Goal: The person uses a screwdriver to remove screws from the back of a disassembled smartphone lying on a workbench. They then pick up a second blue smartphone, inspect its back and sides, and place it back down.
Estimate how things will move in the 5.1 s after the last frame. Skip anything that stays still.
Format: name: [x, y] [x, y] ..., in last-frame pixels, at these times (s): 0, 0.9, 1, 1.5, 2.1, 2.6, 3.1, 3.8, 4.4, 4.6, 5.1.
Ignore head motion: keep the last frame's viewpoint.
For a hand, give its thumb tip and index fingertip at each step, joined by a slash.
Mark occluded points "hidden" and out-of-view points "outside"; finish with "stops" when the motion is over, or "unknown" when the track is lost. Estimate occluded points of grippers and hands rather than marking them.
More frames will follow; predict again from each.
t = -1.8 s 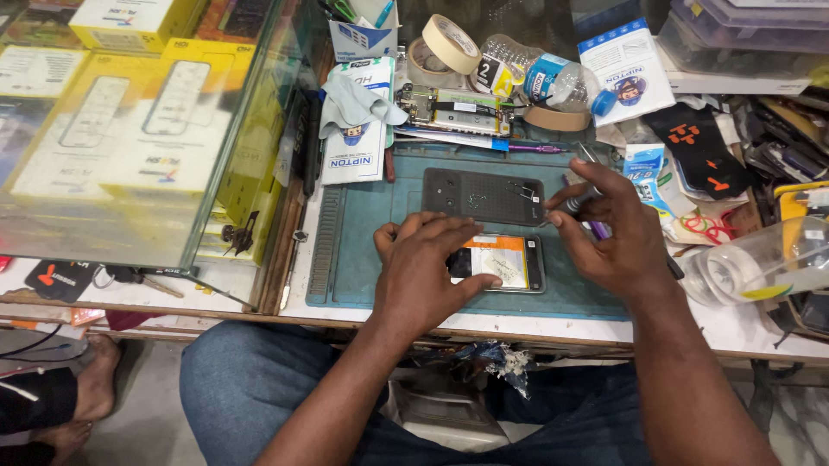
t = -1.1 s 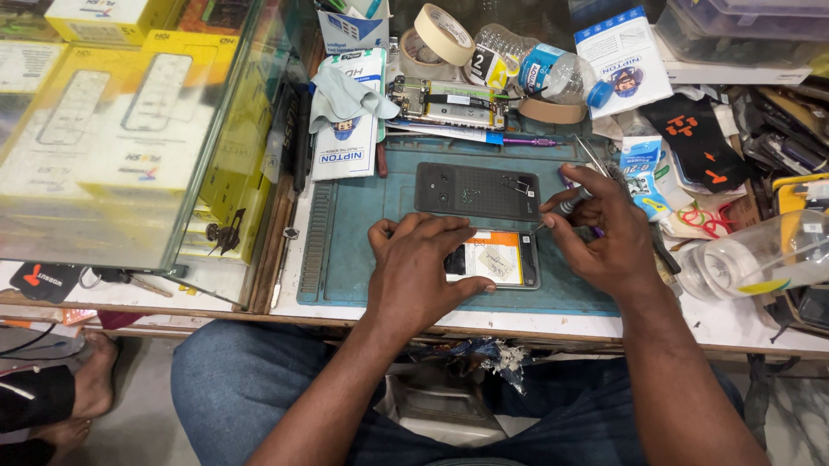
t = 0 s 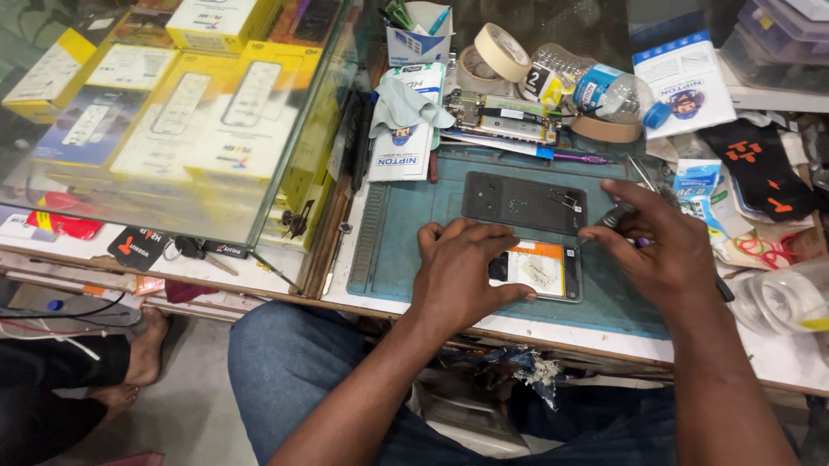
gray precision screwdriver: [610, 217] [619, 217] [612, 220] [613, 223] [607, 225] [607, 219] [615, 227] [624, 225] [615, 204] [585, 167] [559, 163]
right hand: [591, 234]/[611, 181] [607, 227]/[625, 184] [604, 234]/[623, 175] [597, 234]/[614, 182] [590, 235]/[601, 189] [591, 233]/[610, 179] [603, 237]/[624, 184] [597, 232]/[628, 194] [594, 220]/[619, 162] [568, 181]/[590, 125] [541, 175]/[560, 128]

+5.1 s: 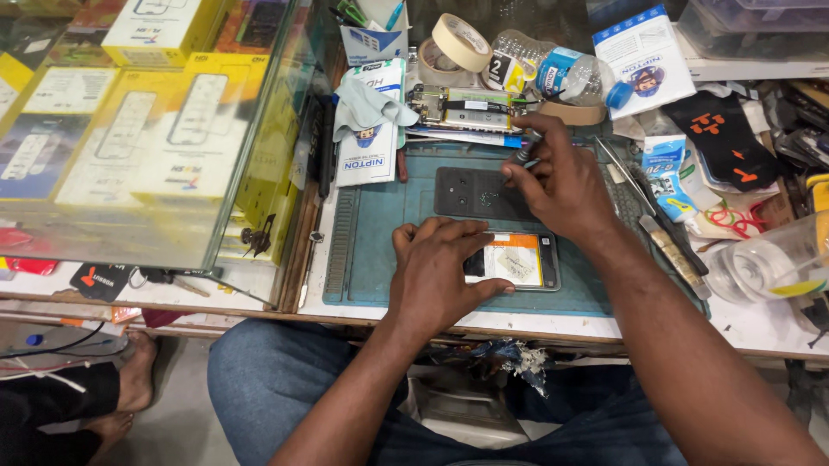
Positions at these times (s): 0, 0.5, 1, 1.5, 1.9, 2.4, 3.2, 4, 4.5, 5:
gray precision screwdriver: [523, 155] [540, 190] [530, 206] [527, 209] [552, 211] [607, 262] [589, 257] [592, 258] [595, 256] [603, 262]
left hand: [508, 293]/[489, 240] [503, 259]/[474, 223] [482, 248]/[480, 237] [480, 249]/[480, 237] [502, 270]/[486, 229] [511, 291]/[489, 237] stops
right hand: [508, 169]/[521, 120] [524, 204]/[546, 151] [514, 223]/[534, 174] [515, 226]/[532, 175] [536, 225]/[559, 174] [584, 273]/[619, 225] [580, 280]/[587, 216] [578, 276]/[601, 221] [578, 270]/[599, 216] [576, 268]/[609, 226]

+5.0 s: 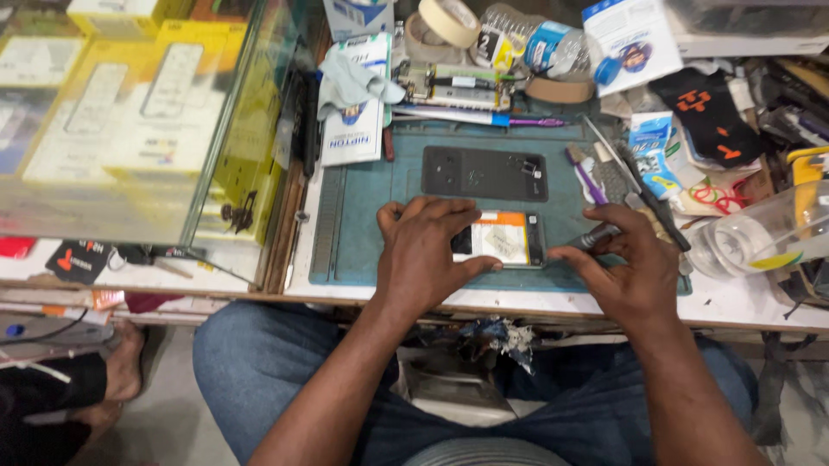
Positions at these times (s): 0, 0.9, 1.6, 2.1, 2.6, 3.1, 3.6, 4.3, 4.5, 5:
gray precision screwdriver: [587, 241] [583, 236] [573, 240] [519, 143] [520, 144] [516, 189] [520, 186] [571, 186] [587, 204] [575, 206]
left hand: [496, 271]/[475, 219] [497, 270]/[477, 218] [494, 274]/[475, 220] [493, 273]/[473, 222] [493, 268]/[473, 217] [472, 237]/[465, 217] [466, 225]/[465, 220] [494, 258]/[474, 209] [493, 268]/[476, 216] [495, 271]/[477, 220]
right hand: [560, 248]/[593, 204] [568, 256]/[583, 199] [562, 260]/[571, 205] [502, 158]/[520, 108] [506, 154]/[526, 108] [499, 204]/[518, 154] [506, 202]/[527, 148] [554, 199]/[594, 143] [569, 216]/[603, 168] [558, 219]/[587, 171]

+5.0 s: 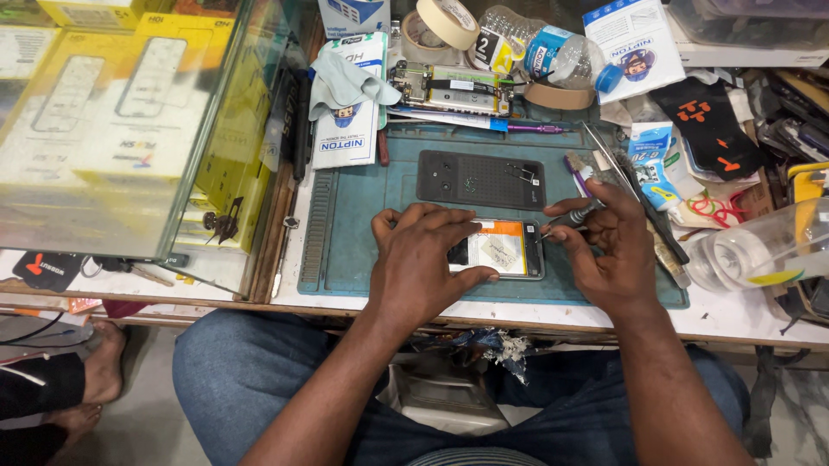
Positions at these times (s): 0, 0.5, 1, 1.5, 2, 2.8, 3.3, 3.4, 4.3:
gray precision screwdriver: [575, 217] [564, 216] [577, 216] [571, 218] [572, 225] [570, 218] [516, 132] [504, 134] [512, 177]
left hand: [493, 282]/[474, 229] [489, 280]/[471, 230] [493, 280]/[476, 229] [494, 278]/[475, 231] [492, 268]/[477, 230] [487, 270]/[475, 230] [484, 272]/[472, 233] [484, 272]/[471, 233] [470, 242]/[455, 224]
right hand: [557, 230]/[589, 182] [556, 234]/[572, 188] [553, 227]/[584, 180] [542, 226]/[566, 185] [560, 231]/[573, 188] [554, 238]/[577, 174] [499, 158]/[518, 88] [489, 159]/[502, 91] [492, 198]/[520, 129]

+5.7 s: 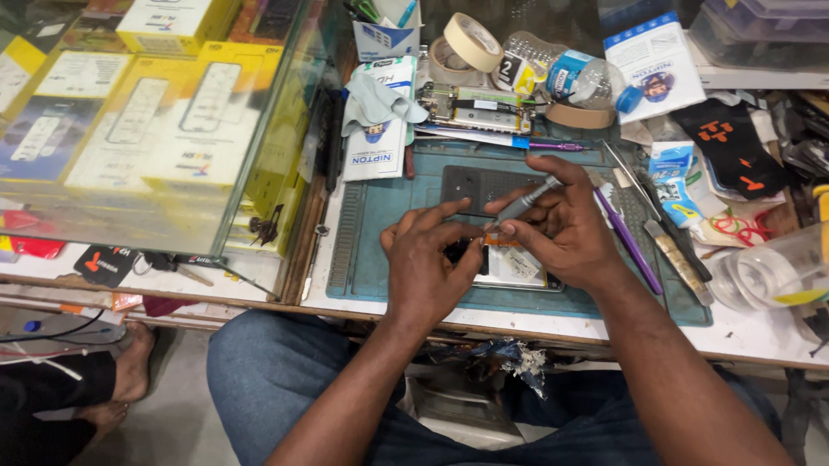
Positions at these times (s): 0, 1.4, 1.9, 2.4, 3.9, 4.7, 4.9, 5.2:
gray precision screwdriver: [522, 205] [589, 217] [600, 243] [583, 245] [600, 240] [527, 174] [513, 173] [520, 172]
left hand: [477, 250]/[481, 236] [502, 271]/[490, 235] [505, 281]/[490, 240] [508, 279]/[490, 236] [508, 278]/[493, 241] [506, 279]/[493, 239] [506, 278]/[493, 236] [509, 273]/[492, 235]
right hand: [507, 228]/[529, 161] [564, 236]/[598, 173] [579, 257]/[613, 199] [578, 267]/[576, 213] [578, 257]/[602, 207] [511, 199]/[521, 142] [502, 195]/[506, 144] [505, 195]/[514, 144]

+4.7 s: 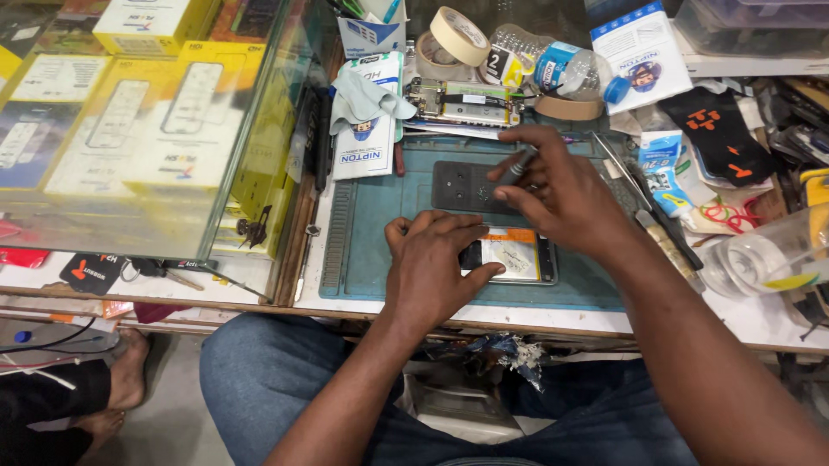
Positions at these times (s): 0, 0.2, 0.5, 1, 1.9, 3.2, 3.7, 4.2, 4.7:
gray precision screwdriver: [516, 168] [502, 167] [508, 166] [508, 181] [506, 184] [512, 181] [511, 187] [569, 185] [576, 205]
left hand: [498, 274]/[484, 234] [498, 273]/[483, 231] [501, 268]/[483, 230] [466, 235]/[471, 218] [468, 233]/[469, 229] [463, 223]/[469, 218] [465, 228]/[471, 222] [493, 257]/[482, 218] [501, 278]/[481, 232]
right hand: [500, 194]/[508, 136] [491, 189]/[493, 138] [495, 190]/[501, 138] [500, 196]/[509, 135] [497, 202]/[506, 138] [505, 194]/[521, 137] [499, 204]/[516, 154] [551, 199]/[574, 147] [558, 218]/[576, 169]

